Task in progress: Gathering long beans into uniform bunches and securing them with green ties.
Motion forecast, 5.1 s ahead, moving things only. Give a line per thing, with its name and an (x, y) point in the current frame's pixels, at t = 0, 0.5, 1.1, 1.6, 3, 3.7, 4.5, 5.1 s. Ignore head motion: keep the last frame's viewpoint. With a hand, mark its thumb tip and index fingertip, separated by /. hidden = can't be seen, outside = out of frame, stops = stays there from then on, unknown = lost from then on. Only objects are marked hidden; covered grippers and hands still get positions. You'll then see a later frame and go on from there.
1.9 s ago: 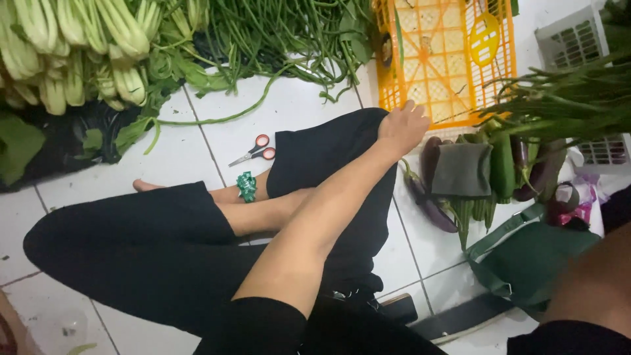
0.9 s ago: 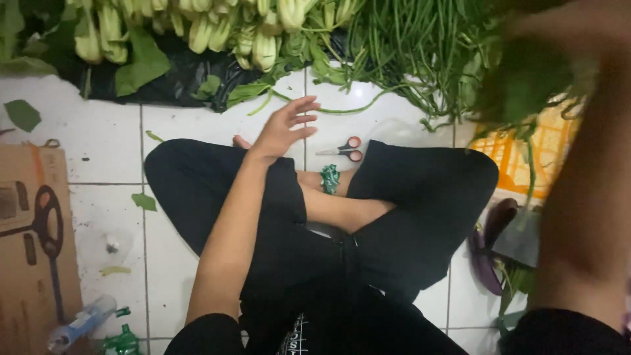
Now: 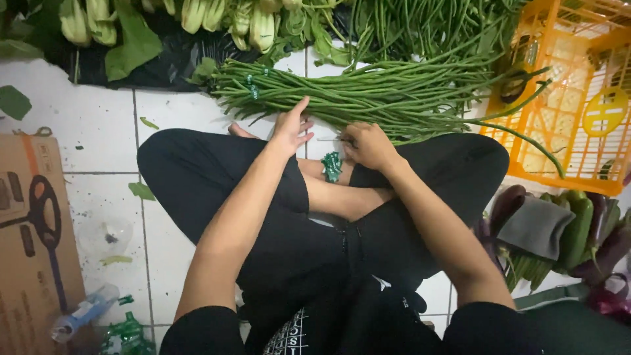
bundle of long beans: (360, 97) (360, 90) (362, 85) (365, 85) (369, 86) (371, 82) stops
red and black scissors: (340, 139) (340, 139) (351, 127) (346, 130) (325, 119) (311, 97) stops
left hand: (308, 95)/(297, 110) (311, 104)/(301, 105) (244, 113)/(244, 86) (246, 96)/(231, 74) (257, 85)/(252, 71) (257, 87)/(253, 70) (259, 82)/(254, 74) (256, 80)/(254, 73)
right hand: (345, 147)/(346, 138) (358, 134)/(350, 121) (362, 129)/(360, 124) (357, 136)/(355, 123) (332, 135)/(332, 113) (323, 117)/(317, 92) (316, 114)/(313, 96) (317, 113)/(314, 94)

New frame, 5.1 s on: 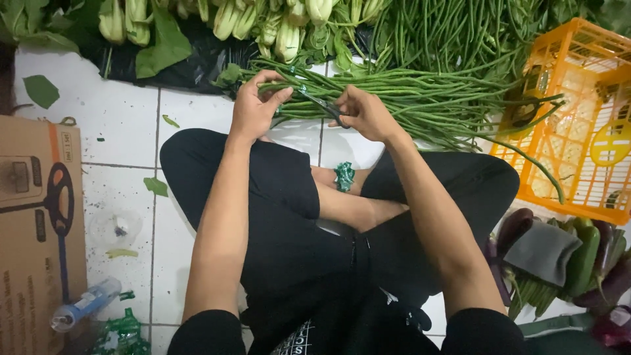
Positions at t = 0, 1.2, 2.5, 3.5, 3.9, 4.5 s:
red and black scissors: (329, 108) (328, 107) (332, 116) (335, 94) (325, 90) (345, 71)
left hand: (288, 88)/(287, 81) (288, 89)/(283, 83) (293, 94)/(290, 88) (283, 82)/(286, 83) (288, 87)/(291, 81) (301, 110)/(295, 99)
right hand: (340, 124)/(338, 106) (333, 120)/(344, 110) (335, 135)/(340, 113) (320, 100)/(327, 81) (306, 94)/(317, 79) (330, 65)/(342, 60)

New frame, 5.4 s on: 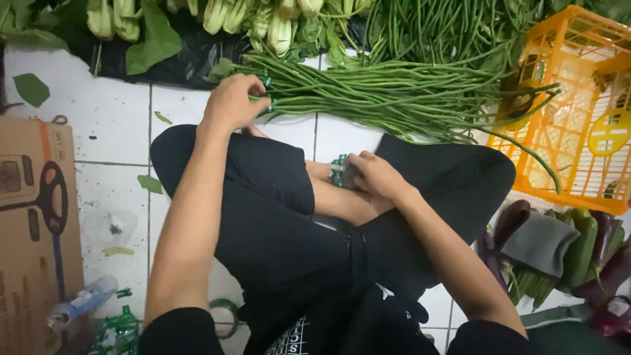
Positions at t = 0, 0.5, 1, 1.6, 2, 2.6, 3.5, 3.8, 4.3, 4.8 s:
red and black scissors: (345, 171) (340, 138) (319, 121) (322, 121) (320, 123) (325, 121) (325, 112) (325, 108) (343, 114) (362, 188)
green tape tie: (272, 104) (277, 102) (285, 98) (291, 104) (292, 109) (289, 107) (291, 101) (299, 96) (318, 87) (341, 185)
left hand: (260, 99)/(259, 92) (269, 103)/(259, 99) (277, 102)/(279, 95) (281, 106)/(284, 100) (282, 108)/(285, 102) (277, 101)/(281, 98) (280, 99)/(284, 97) (282, 108)/(285, 102) (267, 94)/(268, 86) (266, 76)/(263, 68)
right hand: (358, 180)/(347, 163) (344, 150)/(346, 128) (323, 138)/(326, 115) (326, 136)/(330, 116) (324, 135)/(326, 114) (328, 137)/(332, 114) (325, 131)/(331, 111) (324, 127)/(333, 108) (347, 129)/(353, 116) (381, 197)/(382, 184)

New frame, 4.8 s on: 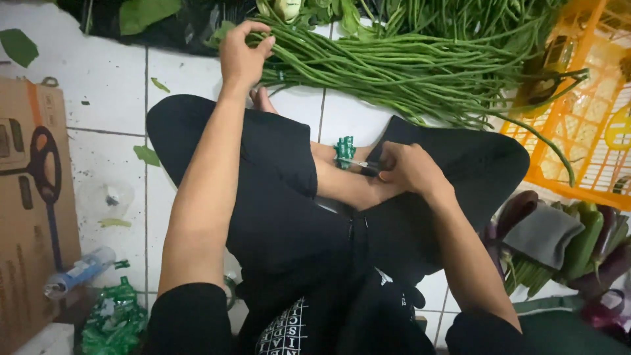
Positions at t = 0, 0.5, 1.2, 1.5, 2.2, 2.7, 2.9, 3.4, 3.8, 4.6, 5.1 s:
red and black scissors: (367, 168) (375, 174) (378, 169) (379, 171) (393, 171) (355, 145) (333, 144) (336, 146) (328, 116) (313, 90) (316, 92)
left hand: (269, 42)/(266, 34) (265, 50)/(264, 43) (335, 145)/(360, 146) (346, 151)/(345, 148) (342, 145)/(337, 138) (265, 95)/(266, 96) (269, 96)/(265, 101) (274, 93)/(272, 88) (254, 82)/(264, 72) (262, 76)/(268, 66) (267, 78)/(274, 66)
right hand: (386, 178)/(387, 164) (392, 183)/(392, 170) (386, 180)/(394, 168) (388, 180)/(394, 170) (404, 177)/(407, 169) (368, 160)/(364, 147) (341, 157)/(345, 145) (347, 163)/(340, 146) (330, 133)/(331, 107) (327, 105)/(321, 89) (325, 106)/(319, 90)

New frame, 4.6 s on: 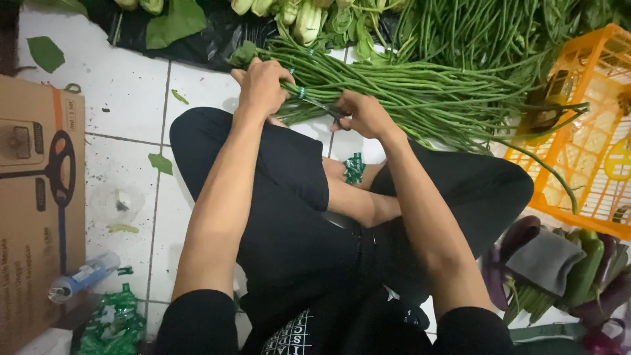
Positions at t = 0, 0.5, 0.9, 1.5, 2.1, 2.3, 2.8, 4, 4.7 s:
red and black scissors: (332, 110) (335, 113) (339, 108) (338, 110) (338, 108) (339, 106) (340, 98) (346, 93) (347, 97)
green tape tie: (301, 93) (306, 94) (307, 96) (308, 94) (310, 92) (311, 90) (312, 83) (319, 79) (323, 86)
left hand: (283, 94)/(290, 85) (289, 97)/(297, 86) (290, 100)/(297, 88) (292, 94)/(299, 84) (294, 95)/(300, 83) (294, 96)/(300, 83) (300, 96)/(304, 85) (298, 82)/(299, 81) (303, 109)/(305, 105)
right hand: (344, 126)/(340, 111) (343, 127)/(338, 111) (352, 124)/(344, 107) (345, 125)/(343, 108) (346, 121)/(343, 105) (347, 118)/(345, 103) (345, 113)/(348, 99) (354, 110)/(357, 99) (354, 112)/(358, 99)

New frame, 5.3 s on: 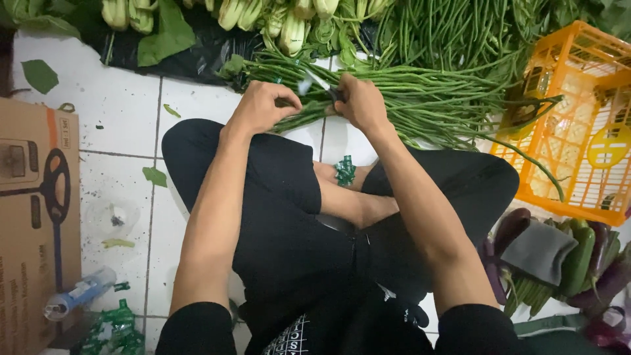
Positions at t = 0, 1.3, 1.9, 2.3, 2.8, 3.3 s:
red and black scissors: (330, 91) (375, 187) (377, 192) (389, 184) (404, 146) (391, 147)
left hand: (296, 109)/(301, 107) (302, 114)/(308, 108) (354, 177)/(355, 178) (332, 145)/(334, 141) (304, 136)/(290, 119) (306, 146)/(291, 129)
right hand: (337, 108)/(342, 92) (393, 198)/(389, 184) (391, 202)/(398, 196) (392, 199)/(391, 185) (395, 164)/(401, 156) (384, 162)/(393, 154)

